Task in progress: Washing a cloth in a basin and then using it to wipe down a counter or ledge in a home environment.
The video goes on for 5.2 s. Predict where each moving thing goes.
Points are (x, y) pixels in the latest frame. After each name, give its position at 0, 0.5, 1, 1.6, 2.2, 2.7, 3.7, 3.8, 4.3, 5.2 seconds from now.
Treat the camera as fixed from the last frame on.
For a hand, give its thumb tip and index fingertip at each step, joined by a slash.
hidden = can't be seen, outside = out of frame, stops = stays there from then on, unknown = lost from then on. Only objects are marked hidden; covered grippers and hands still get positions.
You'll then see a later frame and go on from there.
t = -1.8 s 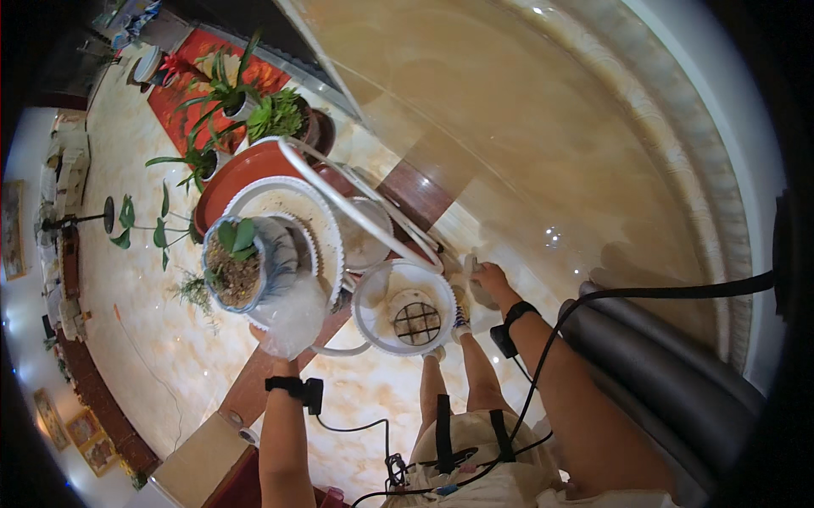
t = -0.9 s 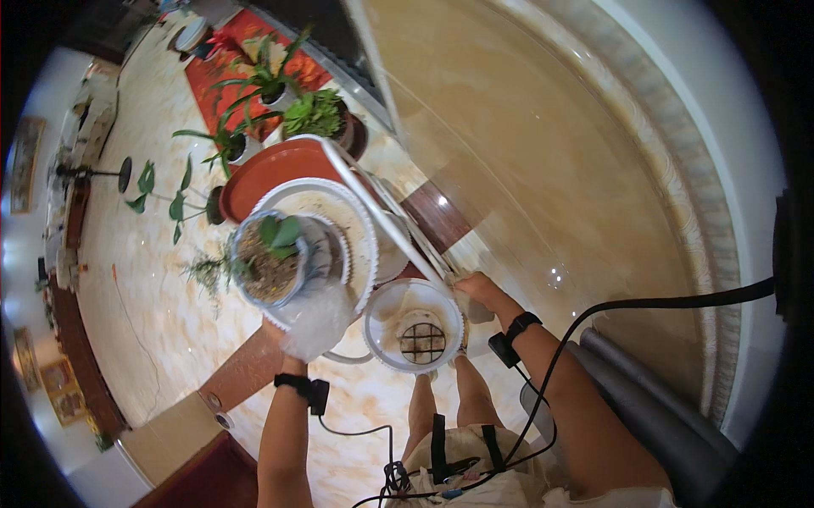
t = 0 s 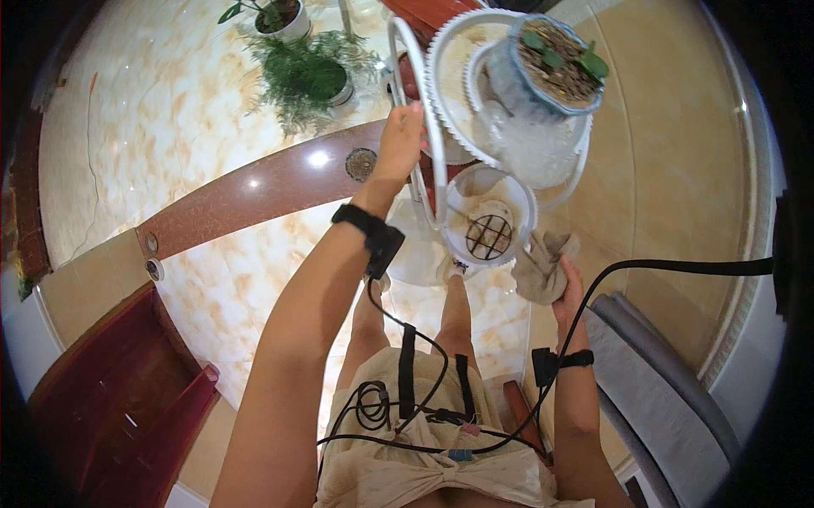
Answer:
beige cloth: (542, 267) (496, 287) (697, 67) (618, 272) (693, 51) (635, 287) (692, 309) (695, 315) (712, 94) (607, 139)
left hand: (410, 100)/(419, 118) (237, 216)/(247, 218) (318, 217)/(327, 221) (353, 263)/(360, 264) (351, 249)/(360, 249) (329, 270)/(338, 269) (299, 227)/(310, 227) (289, 227)/(300, 228) (313, 232)/(320, 232) (327, 272)/(336, 271)
right hand: (566, 255)/(557, 244) (503, 284)/(513, 265) (699, 99)/(691, 80) (622, 280)/(625, 274) (685, 90)/(687, 78) (635, 284)/(638, 279) (683, 317)/(686, 312) (684, 323)/(687, 318) (712, 124)/(713, 109) (590, 151)/(594, 144)

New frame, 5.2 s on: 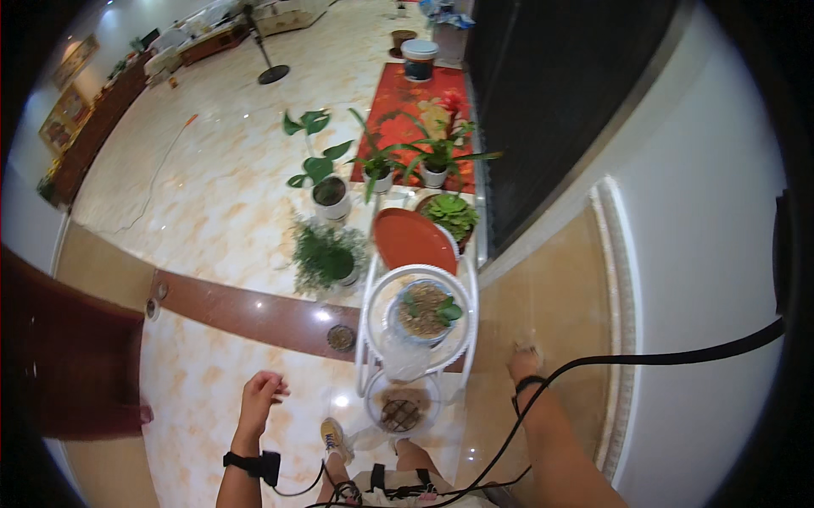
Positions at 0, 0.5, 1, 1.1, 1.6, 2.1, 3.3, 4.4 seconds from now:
beige cloth: (523, 352) (445, 432) (311, 406) (299, 394) (264, 319) (234, 260) (152, 127) (243, 71)
right hand: (504, 362)/(511, 356) (440, 424)/(443, 416) (307, 397)/(310, 384) (293, 386)/(295, 374) (262, 312)/(262, 305) (234, 260)/(240, 250) (174, 125)/(180, 120) (247, 73)/(249, 78)

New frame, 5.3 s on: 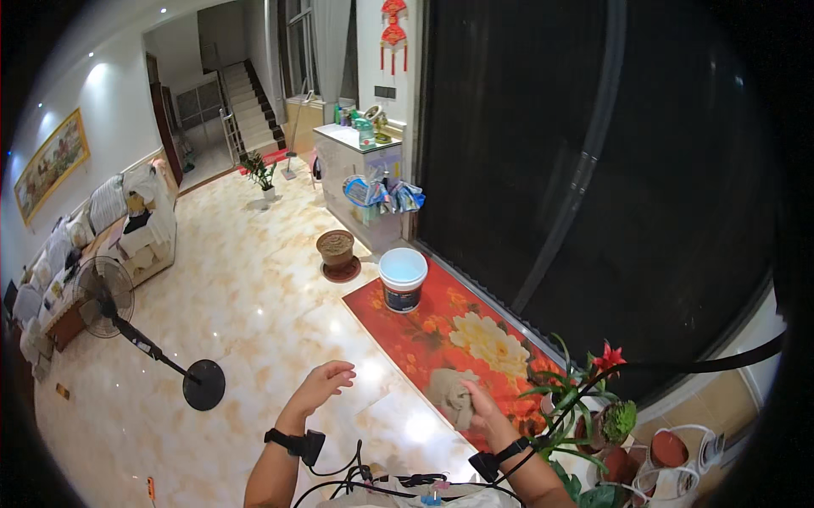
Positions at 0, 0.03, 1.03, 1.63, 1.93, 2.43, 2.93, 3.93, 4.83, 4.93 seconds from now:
beige cloth: (452, 395) (453, 389) (261, 242) (261, 194) (252, 179) (272, 163) (293, 141) (324, 142) (320, 151) (320, 152)
left hand: (350, 375)/(354, 369) (345, 364)/(350, 359) (256, 232)/(261, 231) (254, 187)/(258, 185) (248, 173)/(251, 173) (270, 159)/(272, 158) (297, 142)/(298, 141) (326, 146)/(331, 141) (322, 144)/(325, 141) (321, 148)/(323, 145)
right hand: (462, 378)/(450, 377) (463, 370)/(452, 370) (317, 246)/(314, 247) (329, 215)/(329, 218) (319, 197)/(319, 200) (327, 180)/(326, 182) (320, 162)/(321, 165) (338, 142)/(339, 143) (340, 157)/(344, 154) (344, 156)/(347, 155)

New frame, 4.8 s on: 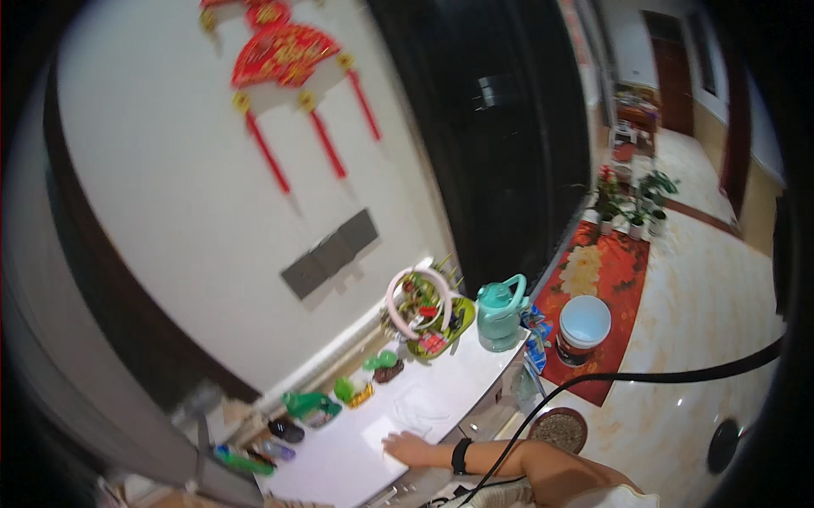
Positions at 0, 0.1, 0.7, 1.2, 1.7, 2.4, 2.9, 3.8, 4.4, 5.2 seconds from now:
beige cloth: outside outside (347, 470) (341, 479) (303, 506) (307, 503) (303, 507) (303, 497) outside (315, 494)
white tissue: (384, 438) (401, 424) (416, 407) (420, 405) (410, 408) stops
slim green spray bottle: (244, 461) (244, 461) (244, 461) (244, 461) (244, 461) (251, 457) (271, 456) (345, 414) (338, 421) (349, 417)
left hand: (291, 505)/(276, 498) outside/(285, 504) (364, 450)/(353, 438) (369, 472)/(353, 457) (314, 496)/(293, 489) (306, 496)/(286, 488) (302, 497)/(280, 493) (299, 483)/(277, 482) (337, 499)/(312, 493) (324, 493)/(305, 481)
right hand: (399, 452)/(386, 444) (408, 438)/(401, 432) (430, 419)/(422, 411) (433, 415)/(427, 408) (354, 425)/(342, 413) (262, 450)/(257, 433) (289, 450)/(288, 439) (365, 400)/(361, 387) (358, 413)/(351, 396) (369, 405)/(363, 390)

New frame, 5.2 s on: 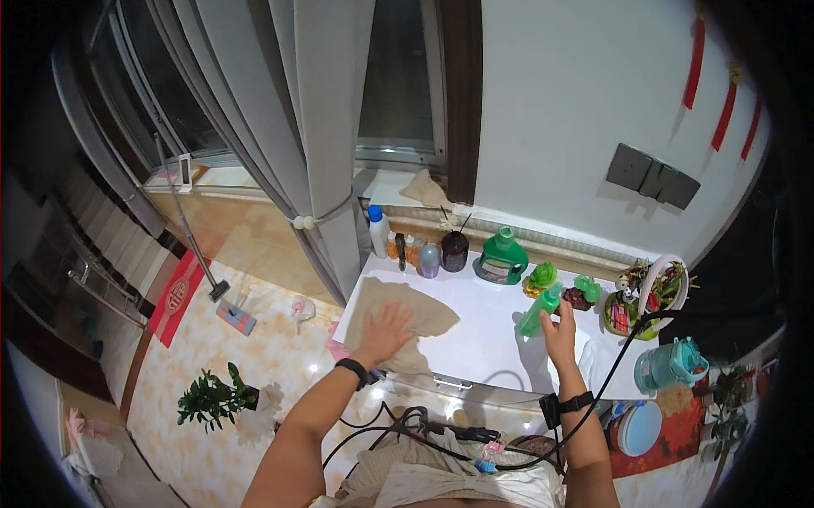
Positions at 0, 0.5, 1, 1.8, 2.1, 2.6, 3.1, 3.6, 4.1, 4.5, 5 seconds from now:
beige cloth: (397, 323) (387, 316) stops
slim green spray bottle: (538, 311) (531, 288) stops
small lilac bottle: (429, 259) (429, 259) (431, 258) (495, 303) (506, 295) stops
dark reed diffuser with white flower: (454, 250) (454, 250) (454, 250) (454, 250) (454, 250) (453, 248) (454, 303) (530, 333) (539, 321) (537, 314) (537, 314)
left hand: (405, 330)/(401, 304) (395, 318)/(386, 293) (396, 324)/(388, 299) unknown
right hand: (541, 310)/(550, 293) (505, 317)/(520, 296) (434, 271)/(447, 246) (499, 315)/(510, 292) (519, 294)/(520, 281) (453, 259)/(479, 236) (451, 317)/(474, 298) (517, 348)/(547, 334) (533, 335)/(559, 318) (542, 340)/(572, 321) (432, 265)/(434, 233)

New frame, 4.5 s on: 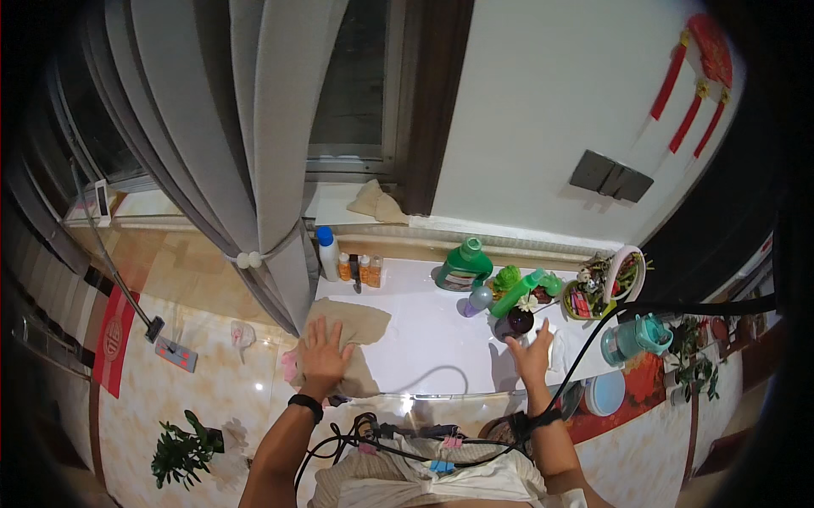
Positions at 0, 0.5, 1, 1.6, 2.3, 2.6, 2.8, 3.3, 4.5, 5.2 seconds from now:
pair of small amber bottles: (370, 272) (370, 272) (368, 270) (433, 340) (500, 358) (490, 365) hidden hidden hidden hidden
small amber bottle and black tube bunch: (348, 268) (348, 268) (348, 268) (348, 268) (348, 268) (348, 268) (348, 268) (352, 263) (471, 337) hidden
right hand: (512, 338)/(539, 316) (391, 281)/(391, 248) (369, 275)/(369, 254) (430, 342)/(436, 328) (496, 361)/(515, 339) (466, 328)/(471, 303) (392, 289)/(392, 256) (350, 272)/(354, 254) (466, 340)/(481, 324) (362, 293)/(365, 269)

